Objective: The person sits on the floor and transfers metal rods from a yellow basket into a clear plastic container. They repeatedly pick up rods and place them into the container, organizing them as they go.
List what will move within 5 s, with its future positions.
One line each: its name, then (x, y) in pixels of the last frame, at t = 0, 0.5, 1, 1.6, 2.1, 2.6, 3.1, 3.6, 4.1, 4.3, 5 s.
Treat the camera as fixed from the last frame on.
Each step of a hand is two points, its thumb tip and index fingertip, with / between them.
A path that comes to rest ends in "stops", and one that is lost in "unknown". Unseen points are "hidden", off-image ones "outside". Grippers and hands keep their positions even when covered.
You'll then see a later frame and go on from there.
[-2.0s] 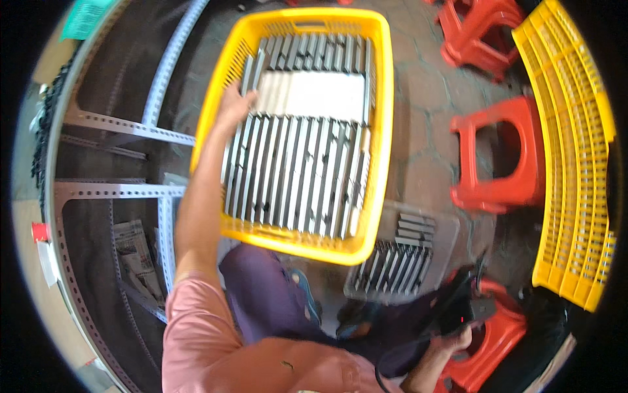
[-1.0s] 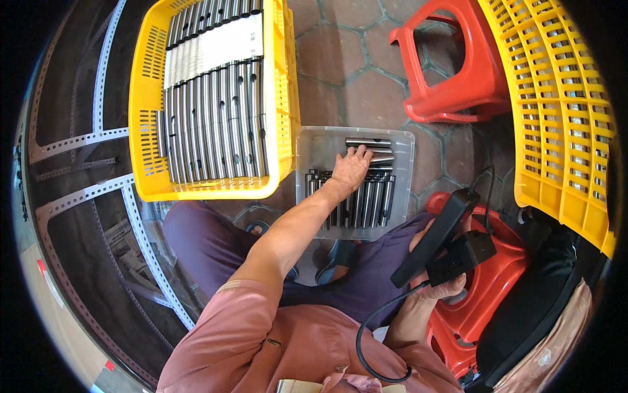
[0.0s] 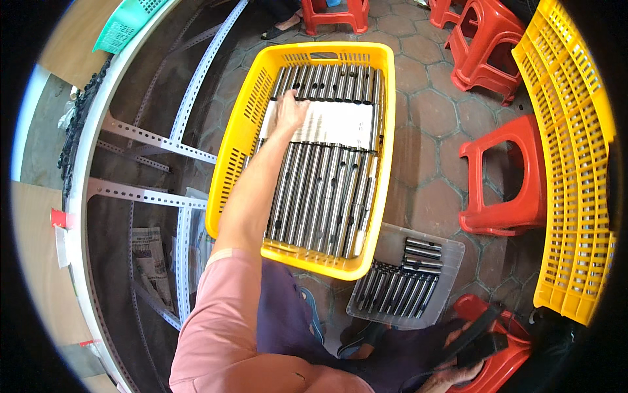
bunch of steel rods: (287, 82) (295, 77) (291, 76) (426, 282) (432, 254) stops
bunch of steel rods: (318, 82) (318, 82) (318, 82) (318, 82) (318, 82) (318, 82) (318, 82) (318, 82) (324, 79) (329, 75) (406, 187)
black electronic device with cable: (473, 341) (466, 363) (464, 361) (474, 347) (474, 352) (476, 348) (477, 338) (466, 340) (460, 362) (460, 358) (472, 353)
left hand: (308, 101)/(294, 90) (302, 96)/(279, 78) (283, 93)/(277, 80) (378, 288)/(402, 263) (418, 267)/(429, 243) (419, 255)/(406, 231) (427, 284)/(425, 264) (318, 108)/(305, 93) (336, 94)/(311, 79) (322, 92)/(314, 79) (378, 231)/(387, 180)
right hand: (483, 355)/(485, 319) (472, 373)/(477, 347) (478, 364)/(485, 333) (483, 364)/(491, 322) (481, 366)/(486, 323) (478, 362)/(483, 322) (485, 353)/(487, 314) (480, 347)/(481, 316) (477, 355)/(475, 337) (475, 355)/(477, 330) (480, 368)/(489, 326)

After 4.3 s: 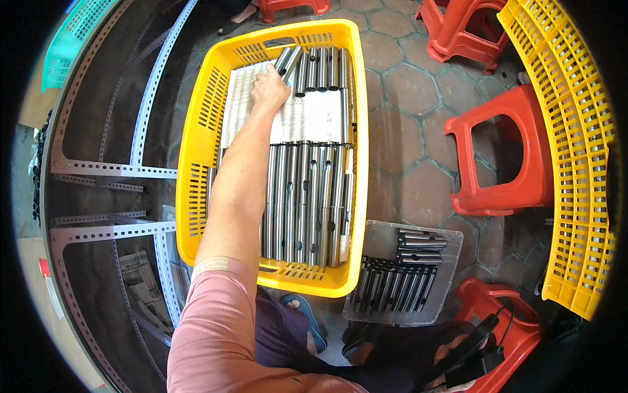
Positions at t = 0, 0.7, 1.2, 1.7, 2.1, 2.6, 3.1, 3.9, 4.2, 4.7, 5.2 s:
bunch of steel rods: (286, 64) (388, 192) (433, 248) (426, 246) stops
bunch of steel rods: (323, 69) (323, 69) (323, 69) (323, 69) (323, 69) (323, 69) (325, 68) (314, 63) (322, 72) (405, 316) (394, 286)
black electronic device with cable: (468, 357) (480, 350) (482, 347) (482, 347) (482, 346) (474, 335) (471, 354) (473, 350) (475, 345) (484, 346) (491, 348)
left hand: (279, 84)/(270, 71) (361, 248)/(364, 186) (408, 256)/(427, 232) (422, 272)/(432, 254) (431, 272)/(438, 247) (340, 122)/(340, 108) (339, 79)/(311, 60) (320, 86)/(304, 72) (337, 97)/(316, 68) (374, 321)/(397, 297) (394, 303)/(380, 278)
right hand: (483, 352)/(484, 326) (490, 366)/(496, 320) (492, 364)/(491, 315) (490, 369)/(492, 318) (493, 362)/(499, 315) (491, 351)/(486, 309) (495, 346)/(488, 343) (482, 369)/(489, 321) (485, 364)/(491, 315) (495, 365)/(498, 317) (501, 362)/(497, 324)

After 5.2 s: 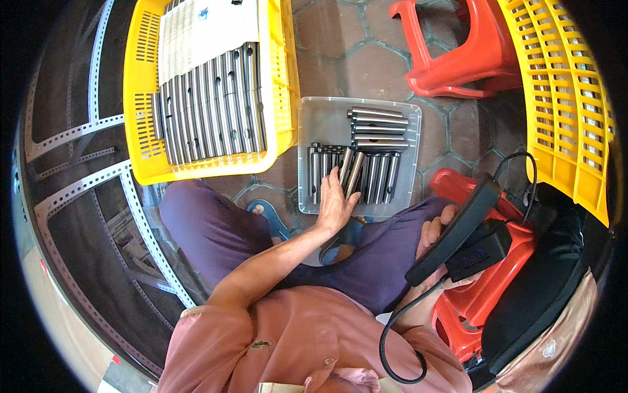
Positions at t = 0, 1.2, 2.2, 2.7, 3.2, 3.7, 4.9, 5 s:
bunch of steel rods: (350, 173) (376, 168) (379, 174) (379, 174) (380, 179) (366, 173) stops
bunch of steel rods: hidden hidden hidden hidden hidden outside outside (247, 2)
black electronic device with cable: (466, 242) (457, 225) (457, 225) (453, 221) (454, 221) (449, 211) (447, 235) (448, 230)
left hand: (356, 194)/(335, 167) (377, 182)/(367, 164) (388, 153)/(395, 138) (387, 161)/(393, 146) (378, 176)/(387, 156) (387, 202)/(390, 187) outside (262, 8)/(253, 8)
right hand: (483, 266)/(470, 208) (480, 252)/(467, 192) (477, 250)/(465, 194) (477, 247)/(465, 188) (473, 245)/(465, 187) (468, 248)/(459, 177) (463, 242)/(450, 190) (462, 240)/(448, 188)

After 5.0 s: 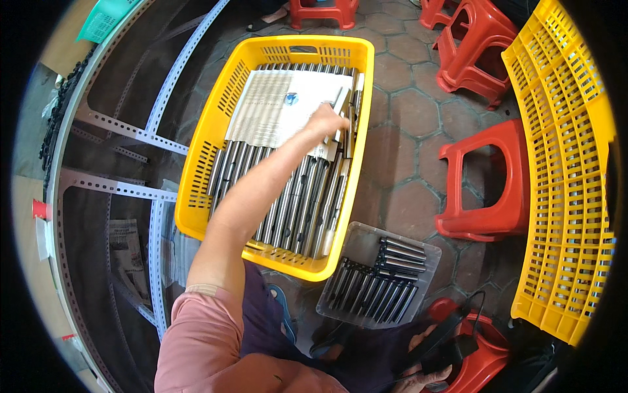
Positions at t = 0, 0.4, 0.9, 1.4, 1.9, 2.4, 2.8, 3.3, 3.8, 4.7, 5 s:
bunch of steel rods: (338, 111) (339, 123) (333, 156) (374, 289) (369, 292) (356, 289) (355, 295) stops
folded newspaper sheet: (286, 109) (286, 109) (286, 109) (286, 109) (286, 109) (286, 109) (286, 109) (288, 110) (213, 130) (188, 273) (188, 273)
black electronic device with cable: (442, 348) (444, 350) (446, 355) (448, 354) (448, 355) (447, 346) (442, 332) (435, 327) (447, 320) (434, 313) (436, 313)
left hand: (348, 123)/(338, 117) (353, 122)/(349, 124) (404, 123)/(393, 110) (377, 301)/(371, 290) (368, 304)/(362, 282) (358, 286)/(358, 272) (369, 329)/(373, 318) (296, 133)/(267, 120) (168, 139)/(170, 121) (183, 232)/(177, 222) (268, 186)/(254, 173)
right hand: (452, 355)/(449, 318) (452, 367)/(461, 323) (460, 370)/(462, 329) (458, 372)/(464, 329) (456, 373)/(465, 332) (458, 374)/(463, 321) (455, 353)/(458, 307) (448, 352)/(454, 305) (462, 341)/(461, 300) (447, 336)/(452, 294) (450, 335)/(454, 292)

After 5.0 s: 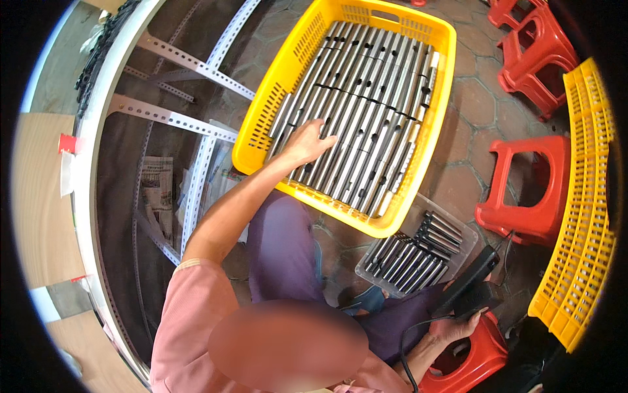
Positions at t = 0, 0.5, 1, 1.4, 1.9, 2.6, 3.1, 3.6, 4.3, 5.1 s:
bunch of steel rods: (378, 128) (386, 132) (402, 136) (408, 143) (418, 158) (398, 257) (404, 254) (419, 256) (416, 260) (410, 265)
black electronic device with cable: (471, 291) (469, 291) (471, 293) (473, 293) (474, 297) (477, 303) (477, 303) (476, 305) (475, 313) (472, 311)
left hand: (335, 138)/(320, 123) (393, 139)/(364, 116) (403, 144)/(382, 123) (410, 144)/(399, 141) (408, 123)/(401, 114) (384, 262)/(378, 248) (382, 254)/(383, 241) (400, 259)/(401, 243) (424, 267)/(436, 244) (425, 207)/(420, 213)
right hand: (480, 314)/(488, 275) (480, 312)/(488, 277) (486, 311)/(489, 276) (483, 316)/(488, 277) (485, 321)/(489, 280) (488, 326)/(489, 284) (489, 325)/(489, 282) (487, 328)/(489, 287) (482, 337)/(488, 294) (483, 334)/(488, 291)

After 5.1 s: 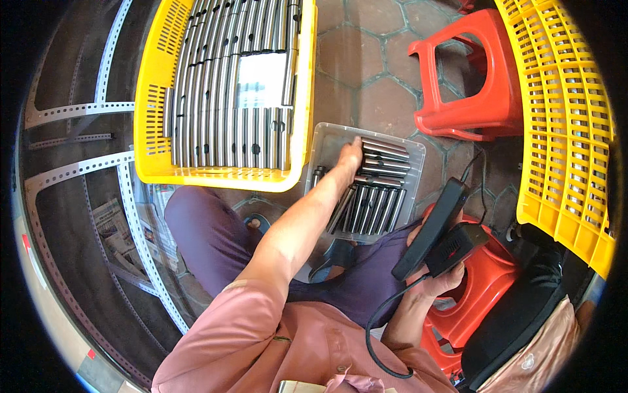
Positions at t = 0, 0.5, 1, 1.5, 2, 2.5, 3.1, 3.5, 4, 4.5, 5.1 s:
bunch of steel rods: (225, 84) (225, 84) (225, 84) (225, 84) (225, 84) (225, 84) (226, 81) (235, 74) (215, 50) (390, 191) (381, 214)
black electronic device with cable: (444, 239) (444, 244) (447, 243) (443, 238) (440, 233) (439, 222) (435, 219) (435, 221) (448, 234) (461, 246) (460, 250)
left hand: (357, 137)/(357, 144) (384, 143)/(383, 152) (350, 135)/(339, 137) (348, 210)/(354, 181) (326, 147)/(325, 140) (315, 78)/(299, 84) (248, 87)/(217, 79) (250, 86)/(227, 72) (218, 71)/(206, 57) (370, 206)/(381, 177) (378, 227)/(373, 218)
right hand: (466, 266)/(457, 209) (465, 273)/(459, 214) (467, 272)/(459, 213) (468, 267)/(457, 208) (465, 259)/(459, 207) (459, 249)/(456, 203) (457, 245)/(453, 200) (461, 244)/(454, 198) (469, 263)/(463, 207) (477, 277)/(468, 224) (478, 280)/(468, 228)

